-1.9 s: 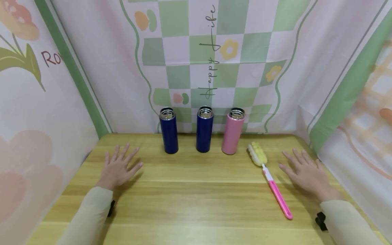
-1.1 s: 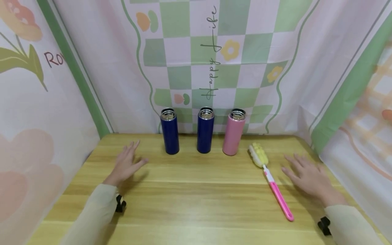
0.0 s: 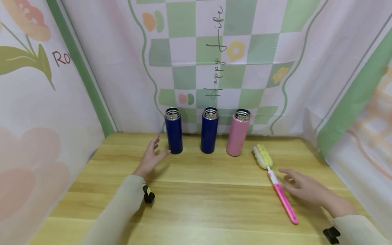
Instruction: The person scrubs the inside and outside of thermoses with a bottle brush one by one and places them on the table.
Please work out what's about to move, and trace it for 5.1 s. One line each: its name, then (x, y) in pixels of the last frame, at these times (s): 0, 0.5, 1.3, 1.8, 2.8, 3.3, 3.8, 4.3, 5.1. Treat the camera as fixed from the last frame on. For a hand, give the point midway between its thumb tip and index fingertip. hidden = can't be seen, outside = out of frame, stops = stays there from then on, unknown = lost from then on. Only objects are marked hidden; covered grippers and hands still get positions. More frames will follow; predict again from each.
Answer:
dark blue thermos: (174, 132) (174, 132) (174, 131) (174, 132) (173, 135) (173, 138) (173, 139) (178, 141) (193, 151)
pink-handled bottle brush with yellow sponge: (274, 182) (274, 182) (277, 181) (284, 176) (290, 153) (292, 153) (296, 153) (292, 154) (285, 153)
left hand: (172, 142) (178, 136) (183, 129) (182, 129) (182, 133) (181, 136) (182, 138) (187, 142) (196, 153)
right hand: (287, 178) (289, 189) (290, 197) (299, 189) (318, 164) (321, 158) (322, 149) (322, 148) (316, 147)

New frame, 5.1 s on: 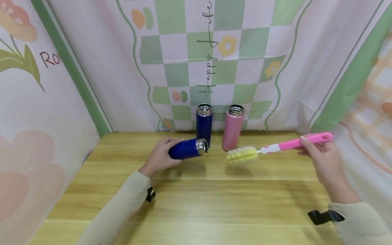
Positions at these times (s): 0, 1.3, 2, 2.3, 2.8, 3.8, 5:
dark blue thermos: (187, 149) (192, 152) (194, 153) (195, 153) (193, 152) (199, 151) (195, 154)
pink-handled bottle brush with yellow sponge: (279, 147) (264, 138) (255, 138) (248, 139) (238, 141) (215, 148) (235, 142)
left hand: (191, 151) (197, 153) (201, 154) (201, 155) (200, 154) (206, 152) (199, 156)
right hand: (309, 140) (298, 134) (286, 130) (277, 130) (269, 133) (242, 145) (265, 133)

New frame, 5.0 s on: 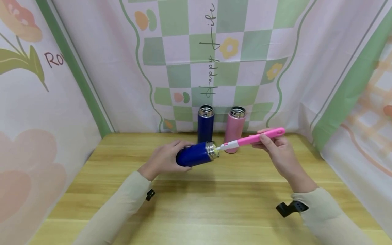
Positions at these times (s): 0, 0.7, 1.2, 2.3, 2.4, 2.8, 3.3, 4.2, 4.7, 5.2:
pink-handled bottle brush with yellow sponge: (236, 144) (246, 143) (245, 143) (218, 152) (218, 151) (217, 149) (222, 148) (236, 142) (241, 142) (253, 138)
right hand: (266, 135) (277, 133) (277, 135) (248, 147) (247, 146) (244, 145) (249, 141) (266, 134) (272, 132) (285, 129)

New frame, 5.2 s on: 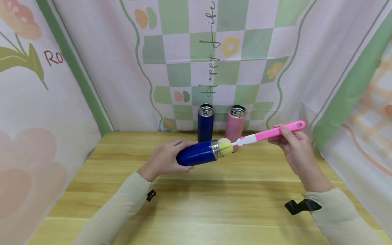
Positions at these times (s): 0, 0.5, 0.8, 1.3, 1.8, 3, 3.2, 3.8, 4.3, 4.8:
pink-handled bottle brush with yellow sponge: (254, 137) (262, 136) (267, 135) (283, 134) (274, 140) (265, 132) (265, 132) (265, 132) (265, 132) (263, 135)
right hand: (285, 128) (294, 126) (300, 124) (319, 121) (307, 126) (300, 122) (301, 123) (300, 124) (299, 125) (297, 127)

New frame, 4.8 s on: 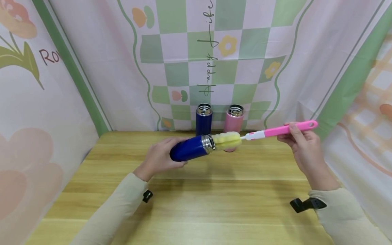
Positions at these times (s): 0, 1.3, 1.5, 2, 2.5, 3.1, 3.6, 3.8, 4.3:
dark blue thermos: (190, 148) (190, 150) (190, 150) (193, 153) stops

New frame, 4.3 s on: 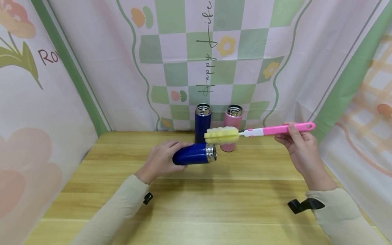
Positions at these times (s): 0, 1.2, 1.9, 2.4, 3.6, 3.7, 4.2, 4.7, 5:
dark blue thermos: (193, 154) (190, 148) (188, 146) (185, 148) (185, 153) (185, 153) (183, 151) (181, 148) (179, 146)
pink-handled bottle brush with yellow sponge: (260, 131) (257, 140) (260, 140) (260, 136) (254, 132) (253, 132) (243, 135) (238, 143) (238, 153)
left hand: (197, 156) (195, 151) (193, 149) (194, 147) (192, 141) (192, 141) (187, 138) (183, 136) (181, 136)
right hand: (293, 126) (288, 131) (292, 129) (293, 128) (288, 129) (287, 129) (276, 135) (269, 143) (269, 148)

